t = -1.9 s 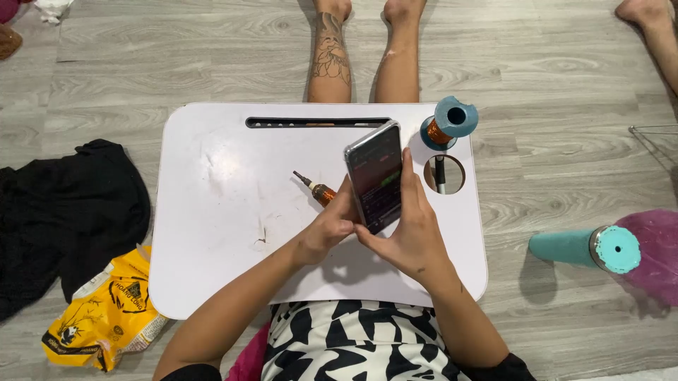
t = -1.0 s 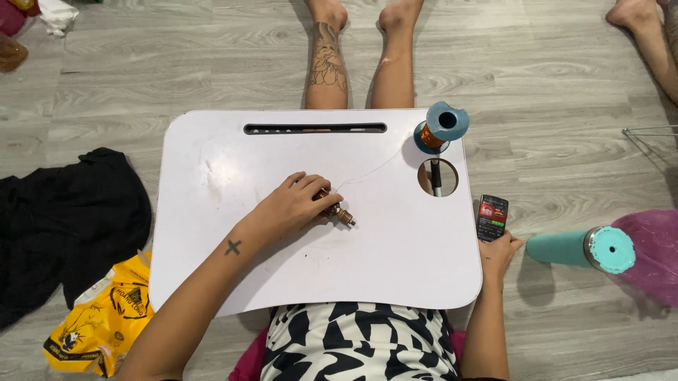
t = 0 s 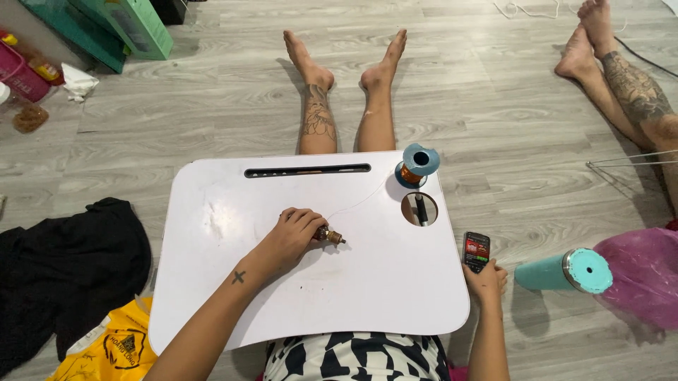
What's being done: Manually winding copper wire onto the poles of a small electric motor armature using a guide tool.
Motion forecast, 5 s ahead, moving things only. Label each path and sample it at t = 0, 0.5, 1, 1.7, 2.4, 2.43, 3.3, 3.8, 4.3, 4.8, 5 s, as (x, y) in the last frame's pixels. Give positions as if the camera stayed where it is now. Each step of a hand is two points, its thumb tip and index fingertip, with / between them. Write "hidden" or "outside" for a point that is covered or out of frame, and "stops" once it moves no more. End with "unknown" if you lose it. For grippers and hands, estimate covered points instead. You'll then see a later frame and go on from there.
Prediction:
copper-wound motor armature: (318, 232) (304, 203) (278, 173) (146, 164) (238, 180) (254, 185) (311, 200) (313, 200) (318, 209) (335, 240) (346, 252)
left hand: (319, 240)/(326, 222) (313, 211)/(311, 192) (291, 178)/(285, 173) (163, 167)/(162, 171) (252, 193)/(251, 177) (265, 197)/(265, 181) (326, 205)/(324, 205) (327, 206)/(326, 205) (330, 218)/(330, 212) (335, 247)/(332, 227) (350, 260)/(343, 235)
right hand: (461, 263)/(493, 260) (411, 185)/(426, 169) (400, 167)/(419, 167) (413, 157)/(436, 182) (351, 196)/(357, 176) (343, 202)/(348, 181) (345, 208)/(345, 209) (343, 207)/(345, 208) (341, 211)/(340, 210) (346, 211)/(347, 208) (351, 206)/(352, 203)

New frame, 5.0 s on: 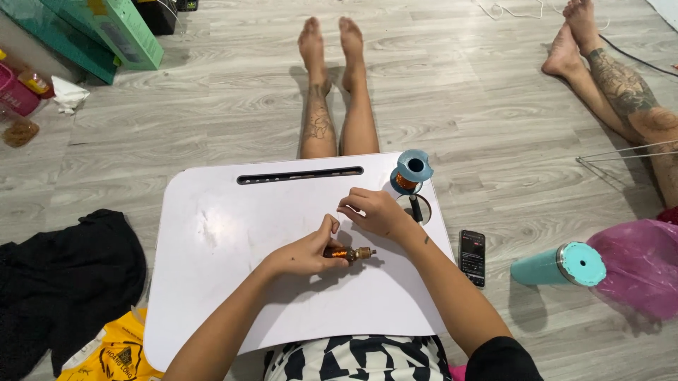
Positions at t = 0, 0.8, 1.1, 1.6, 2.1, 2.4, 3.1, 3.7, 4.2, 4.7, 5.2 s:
copper-wound motor armature: (339, 253) (301, 207) (321, 242) (321, 235) (307, 217) (322, 251) (310, 220) (320, 255) (325, 245) (306, 214) (309, 222)
left hand: (343, 261)/(336, 237) (306, 201)/(309, 200) (322, 243)/(330, 236) (339, 238)/(325, 220) (309, 209)/(310, 207) (329, 250)/(324, 225) (314, 213)/(302, 200) (322, 257)/(318, 228) (330, 251)/(324, 232) (307, 204)/(310, 201) (314, 228)/(312, 221)
right hand: (342, 208)/(343, 205) (339, 221)/(334, 220) (337, 228)/(333, 225) (337, 223)/(334, 220) (336, 227)/(330, 228) (332, 230)/(331, 227) (333, 230)/(332, 230) (333, 236)/(328, 233) (332, 226)/(331, 222) (332, 224)/(328, 220) (328, 222)/(327, 218)

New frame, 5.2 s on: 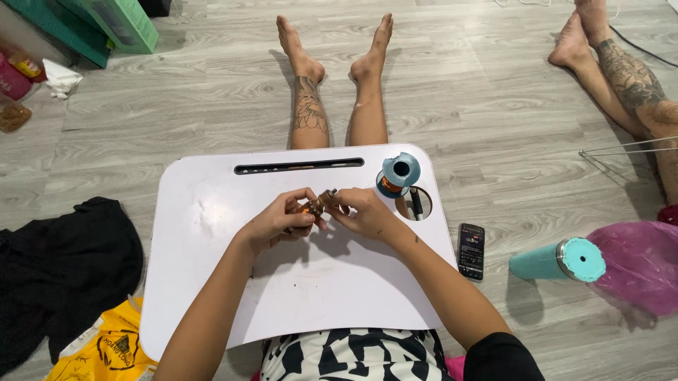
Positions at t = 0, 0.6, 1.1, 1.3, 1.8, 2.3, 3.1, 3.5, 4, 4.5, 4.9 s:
copper-wound motor armature: (310, 211) (333, 241) (319, 209) (314, 202) (302, 194) (290, 185) (149, 175) outside (190, 184) (296, 198) (289, 201)
blue spool of copper wire: (397, 176) (397, 176) (397, 176) (397, 176) (384, 183) (380, 180) (390, 177) (395, 168) stops
left hand: (316, 216)/(313, 210) (337, 245)/(331, 225) (325, 199)/(328, 212) (320, 194)/(328, 200) (315, 194)/(318, 195) (301, 184)/(301, 192) (164, 170)/(165, 177) (22, 174)/(21, 179) (212, 187)/(208, 189) (315, 202)/(311, 206) (288, 186)/(301, 190)
right hand: (329, 211)/(328, 207) (334, 213)/(334, 211) (338, 211)/(334, 206) (337, 211)/(333, 207) (374, 166)/(383, 175) (366, 168)/(379, 185) (377, 172)/(406, 190) (383, 167)/(408, 176) (367, 172)/(380, 161) (322, 208)/(321, 210) (329, 198)/(330, 198)

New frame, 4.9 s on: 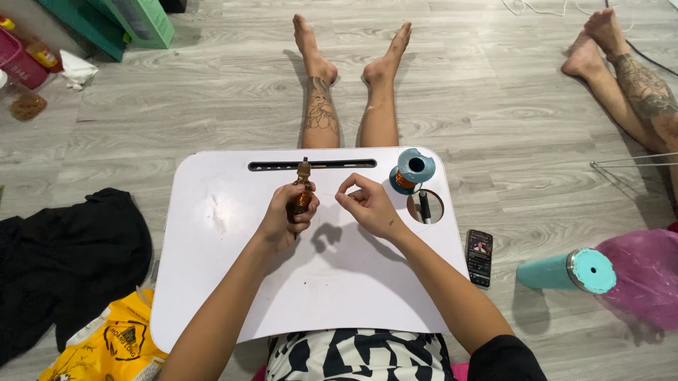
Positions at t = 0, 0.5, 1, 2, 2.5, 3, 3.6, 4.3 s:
copper-wound motor armature: (300, 198) (304, 196) (301, 190) (325, 208) (318, 207) (304, 187) (329, 218) (308, 188)
left hand: (300, 182)/(312, 187) (303, 182)/(315, 184) (307, 197)/(310, 182) (329, 224)/(331, 194) (323, 224)/(318, 195) (317, 201)/(302, 179) (328, 234)/(329, 208) (320, 205)/(306, 180)
right hand: (339, 196)/(340, 195) (345, 189)/(347, 190) (346, 189)/(347, 188) (345, 189)/(342, 185) (335, 213)/(324, 206) (322, 222)/(327, 227) (345, 190)/(337, 192) (328, 207)/(325, 208)

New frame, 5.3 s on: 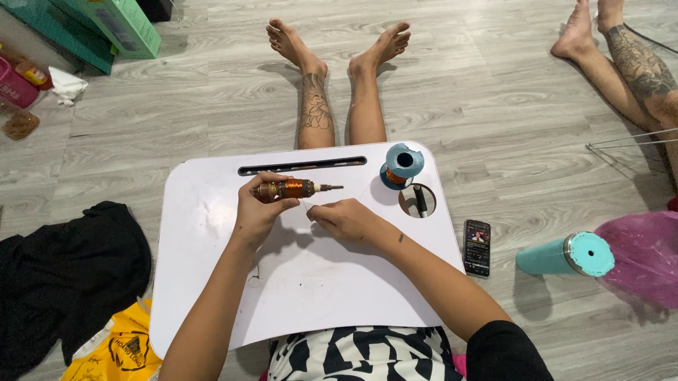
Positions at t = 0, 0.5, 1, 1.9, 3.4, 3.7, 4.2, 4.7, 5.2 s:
copper-wound motor armature: (295, 188) (306, 203) (318, 217) (305, 191) (307, 199) (305, 203) (303, 202) stops
left hand: (302, 205)/(287, 183) (313, 221)/(306, 194) (318, 234)/(318, 209) (311, 202)/(301, 184) (301, 187)/(306, 181) (311, 198)/(313, 180) (317, 204)/(314, 182) stops
right hand: (319, 216)/(311, 216) (323, 206)/(320, 208) (331, 198)/(327, 203) (322, 211)/(328, 216) (324, 198)/(316, 192) (324, 201)/(319, 195) (323, 204)/(319, 200) (321, 203)/(317, 200) (408, 145)/(398, 158)

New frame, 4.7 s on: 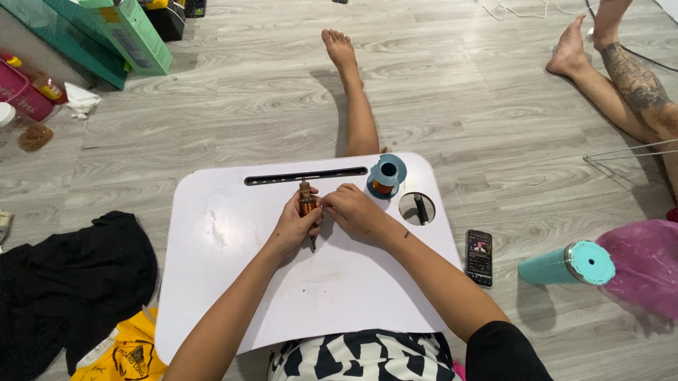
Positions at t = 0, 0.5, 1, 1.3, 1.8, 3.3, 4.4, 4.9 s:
copper-wound motor armature: (308, 208) (307, 207) (306, 204) (281, 198) (180, 202) (306, 215) (320, 216) (303, 198)
blue spool of copper wire: (386, 176) (386, 176) (389, 174) (399, 180) (405, 179) (407, 170) stops
left hand: (323, 214)/(319, 196) (321, 212)/(317, 192) (319, 212)/(317, 190) (295, 205)/(293, 184) (193, 209)/(194, 189) (300, 201)/(310, 189) (315, 225)/(302, 214) (306, 208)/(290, 202)
right hand: (326, 210)/(323, 207) (409, 155)/(400, 167) (388, 154)/(396, 185) (393, 154)/(402, 185) (405, 151)/(418, 188) (333, 198)/(331, 198) (321, 213)/(320, 210) (318, 222)/(319, 223)

